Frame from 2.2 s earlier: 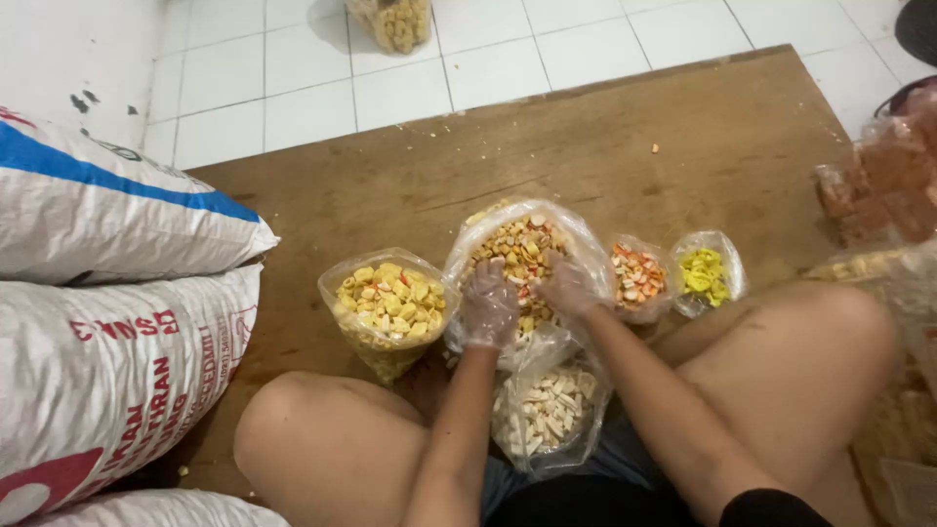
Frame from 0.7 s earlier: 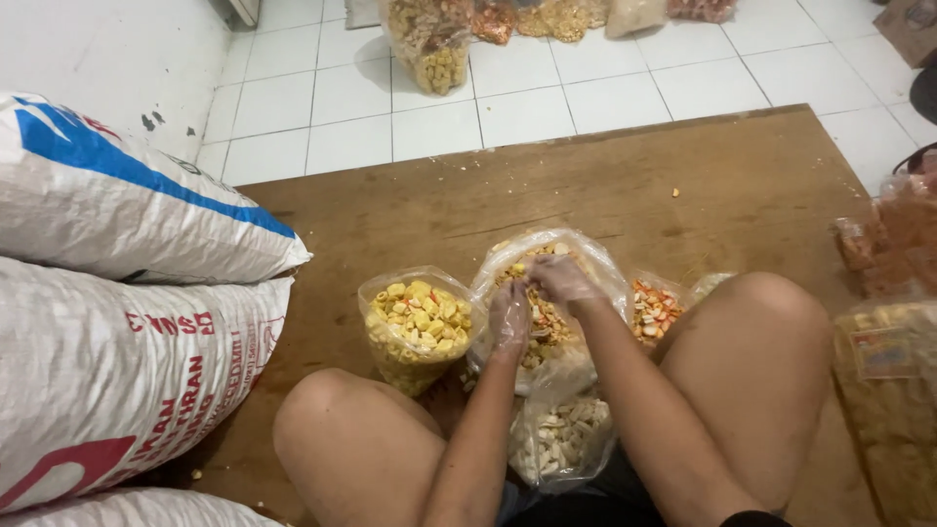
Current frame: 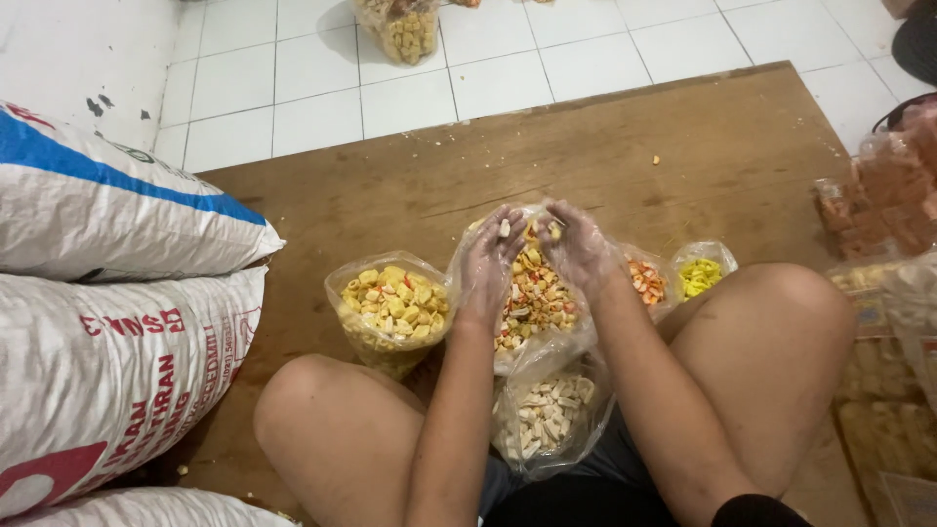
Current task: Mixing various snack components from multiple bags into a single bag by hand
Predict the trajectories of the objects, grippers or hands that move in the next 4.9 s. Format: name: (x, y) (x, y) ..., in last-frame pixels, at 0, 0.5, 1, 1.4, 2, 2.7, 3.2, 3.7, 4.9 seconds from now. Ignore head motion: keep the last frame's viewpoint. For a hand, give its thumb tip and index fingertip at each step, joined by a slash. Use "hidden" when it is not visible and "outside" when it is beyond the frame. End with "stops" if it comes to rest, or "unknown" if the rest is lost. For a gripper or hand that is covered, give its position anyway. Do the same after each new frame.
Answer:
small white snack stick: (504, 227) (500, 238) (507, 241) (510, 248) (508, 233) hidden hidden hidden hidden
left hand: (488, 225)/(498, 207) (484, 231)/(496, 213) (495, 231)/(508, 217) (502, 233)/(515, 223) (482, 294)/(522, 239) (519, 241)/(530, 237) (516, 282)/(520, 276) (419, 271)/(410, 281) (522, 290)/(527, 297)
right hand: (558, 206)/(551, 208) (543, 225)/(532, 197) (533, 219)/(523, 202) (528, 227)/(516, 214) (558, 276)/(542, 211) (565, 212)/(558, 192) (467, 267)/(458, 228) (538, 273)/(546, 247) (512, 309)/(512, 295)

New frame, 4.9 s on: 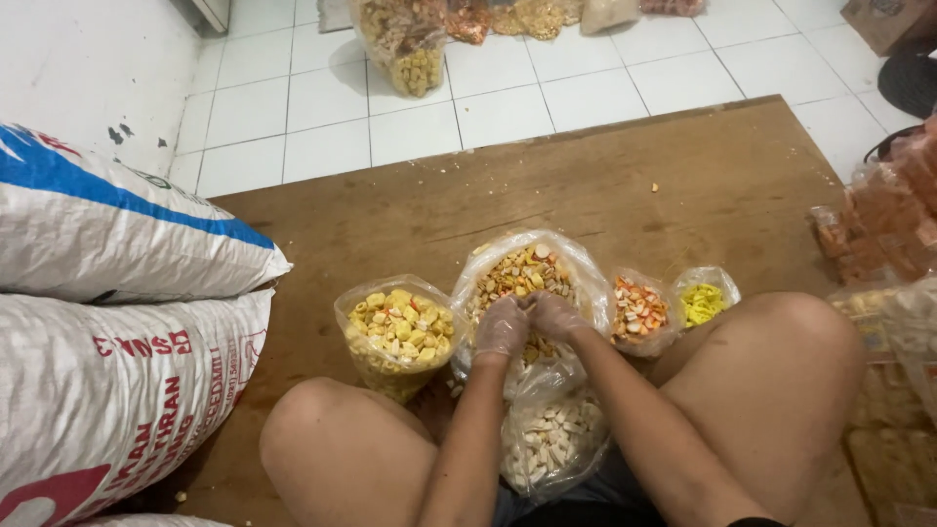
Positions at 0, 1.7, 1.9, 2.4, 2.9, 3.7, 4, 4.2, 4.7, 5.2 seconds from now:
round white cracker: hidden hidden hidden (532, 269) (535, 277) hidden hidden hidden (555, 417) (555, 417)
left hand: (523, 315)/(528, 321) (511, 337)/(512, 341) (511, 335)/(512, 340) (512, 334)/(511, 342) (511, 338)/(512, 341) (516, 330)/(518, 337) (536, 268)/(541, 262) (540, 255)/(538, 243) (541, 272)/(535, 277) (509, 333)/(504, 312)
right hand: (513, 334)/(513, 319) (535, 326)/(537, 319) (525, 319)/(526, 320) (530, 272)/(519, 254) (529, 283)/(521, 267) (552, 392)/(536, 388) (552, 303)/(547, 288) (554, 262)/(556, 231) (551, 361)/(539, 350) (526, 323)/(530, 291)

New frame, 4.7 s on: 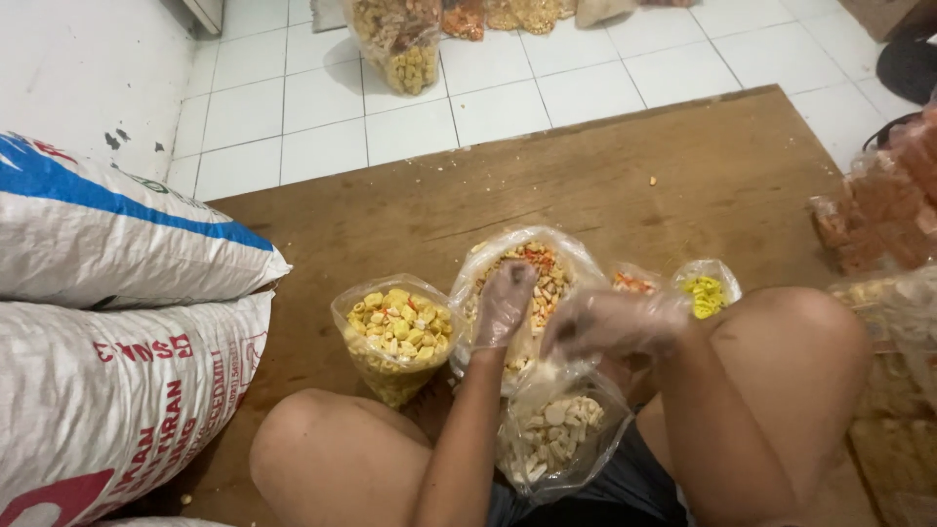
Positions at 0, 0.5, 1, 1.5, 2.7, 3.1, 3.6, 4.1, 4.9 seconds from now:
round yellow cracker: hidden hidden hidden hidden (549, 274) (467, 304) (466, 301) (492, 348) (537, 427)
left hand: (540, 268)/(534, 272) (510, 329)/(505, 309) (524, 338)/(511, 337) (511, 318)/(496, 313) (506, 318)/(504, 314) (498, 314)/(495, 318) (498, 319)/(493, 320) (511, 317)/(503, 314) (518, 254)/(516, 251)
right hand: (550, 357)/(538, 346) (526, 319)/(530, 287) (534, 348)/(542, 335) (533, 305)/(540, 290) (539, 261)/(529, 241) (452, 300)/(436, 268) (450, 292)/(433, 267) (502, 408)/(520, 408) (528, 279)/(532, 251)

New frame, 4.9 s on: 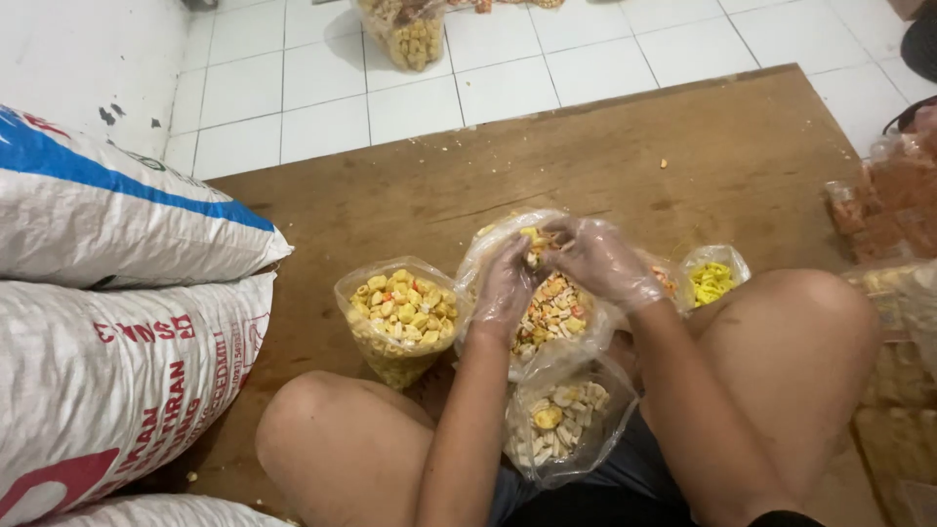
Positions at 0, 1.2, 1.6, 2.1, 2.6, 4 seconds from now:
small handful of white and yellow snack pieces: (533, 246) hidden hidden (480, 239) (503, 249) (505, 250)
left hand: (527, 236)/(525, 233) (441, 275)/(440, 277) (466, 239)/(468, 250) (442, 216)/(478, 193) (468, 222)/(505, 211) (458, 226)/(502, 199)
right hand: (538, 262)/(542, 232) (550, 236)/(553, 237) (533, 237)/(536, 240) (547, 224)/(548, 223) (546, 237)/(548, 227) (505, 272)/(502, 242)

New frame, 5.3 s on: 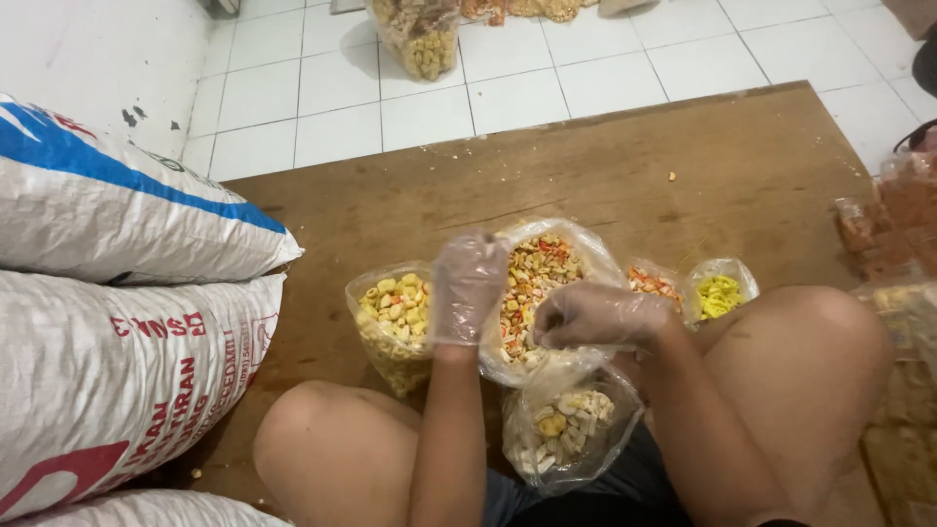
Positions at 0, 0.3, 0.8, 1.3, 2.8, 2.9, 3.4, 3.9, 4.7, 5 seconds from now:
yellow cube-shaped snack piece: hidden hidden hidden hidden hidden hidden (562, 228) (572, 230) (597, 208) (596, 207)
left hand: (500, 250)/(491, 257) (544, 302)/(540, 303) (524, 328)/(520, 315) (528, 330)/(521, 328) (531, 340)/(522, 337) (533, 340)/(523, 336) (523, 323)/(514, 323) (531, 333)/(526, 326) (504, 248)/(524, 233) (501, 246)/(525, 238)
right hand: (545, 343)/(541, 340) (575, 237)/(579, 210) (564, 374)/(555, 369) (542, 421)/(544, 408) (548, 321)/(560, 319) (539, 293)/(544, 296) (574, 231)/(562, 213) (588, 228)/(573, 214) (612, 210)/(599, 191) (612, 209)/(599, 191)

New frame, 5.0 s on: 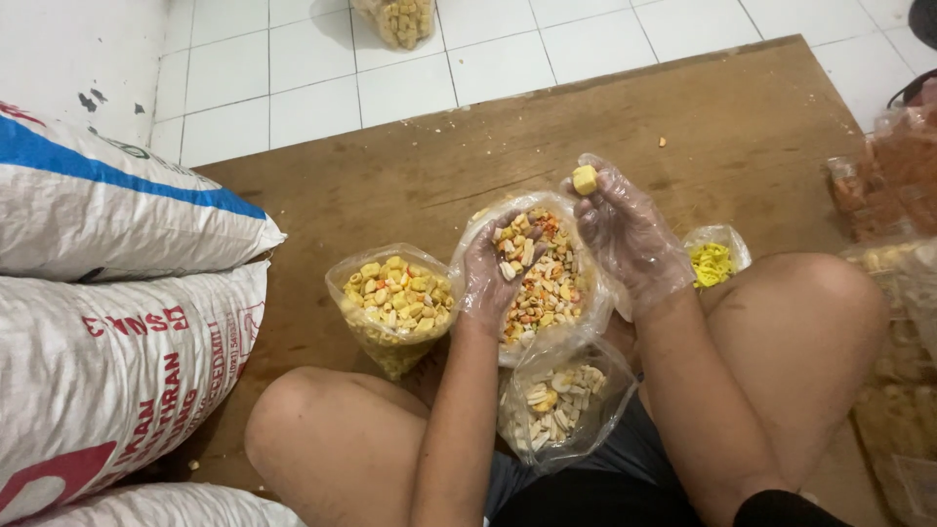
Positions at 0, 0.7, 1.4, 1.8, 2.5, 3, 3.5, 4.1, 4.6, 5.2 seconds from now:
handful of mixed snack pieces: (514, 246) (512, 257) (503, 245) (497, 238) (510, 231) (505, 226) (514, 231) (505, 227) (519, 232) (514, 234)
left hand: (488, 223)/(512, 213) (494, 234)/(514, 229) (486, 253)/(501, 259) (481, 225)/(498, 210) (492, 223)/(508, 206) (484, 224)/(499, 204) (499, 226)/(517, 207) (482, 215)/(504, 193) (502, 222)/(520, 200) (497, 226)/(512, 206)
right hand: (601, 180)/(587, 161) (603, 190)/(588, 171) (470, 263)/(462, 228) (523, 243)/(518, 223) (509, 249)/(515, 238) (506, 270)/(492, 244) (507, 267)/(505, 252) (550, 379)/(535, 356) (523, 258)/(534, 225) (516, 251)/(525, 234)

